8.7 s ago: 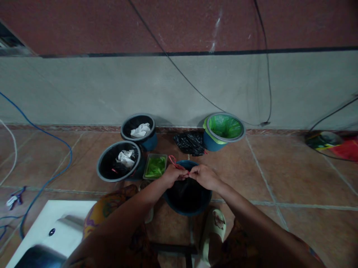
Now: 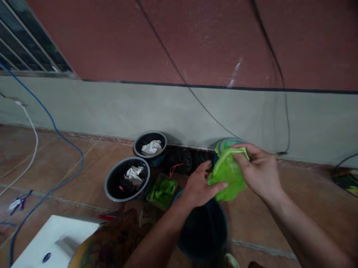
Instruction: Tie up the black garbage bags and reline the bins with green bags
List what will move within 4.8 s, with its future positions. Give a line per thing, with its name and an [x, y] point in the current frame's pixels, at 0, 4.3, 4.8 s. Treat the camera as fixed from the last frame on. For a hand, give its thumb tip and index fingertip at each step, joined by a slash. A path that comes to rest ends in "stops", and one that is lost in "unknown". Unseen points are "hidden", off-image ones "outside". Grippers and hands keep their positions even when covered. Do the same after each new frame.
green garbage bag: [229, 174] [198, 229] [198, 226]
left hand: [221, 184]/[210, 162] [188, 210]/[189, 210] [167, 210]/[168, 207]
right hand: [234, 152]/[230, 151] [201, 208]/[199, 210] [227, 213]/[224, 212]

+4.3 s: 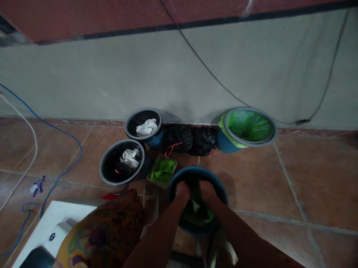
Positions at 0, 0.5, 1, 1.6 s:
left hand: [186, 188]/[188, 188] [164, 190]/[164, 187] [163, 191]/[164, 187] [159, 196]/[161, 191]
right hand: [200, 185]/[198, 187] [227, 191]/[224, 190] [212, 199]/[200, 187] [203, 177]/[203, 180]

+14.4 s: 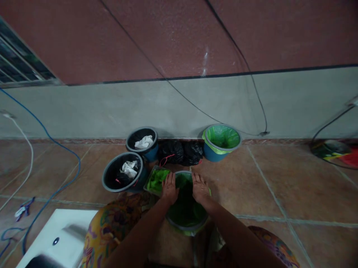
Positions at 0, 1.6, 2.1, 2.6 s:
blue plastic bin: [188, 205] hidden [273, 168] [259, 147]
green garbage bag: [187, 203] hidden [277, 159] [264, 140]
grey bin rim ring: [187, 201] hidden [277, 159] [265, 140]

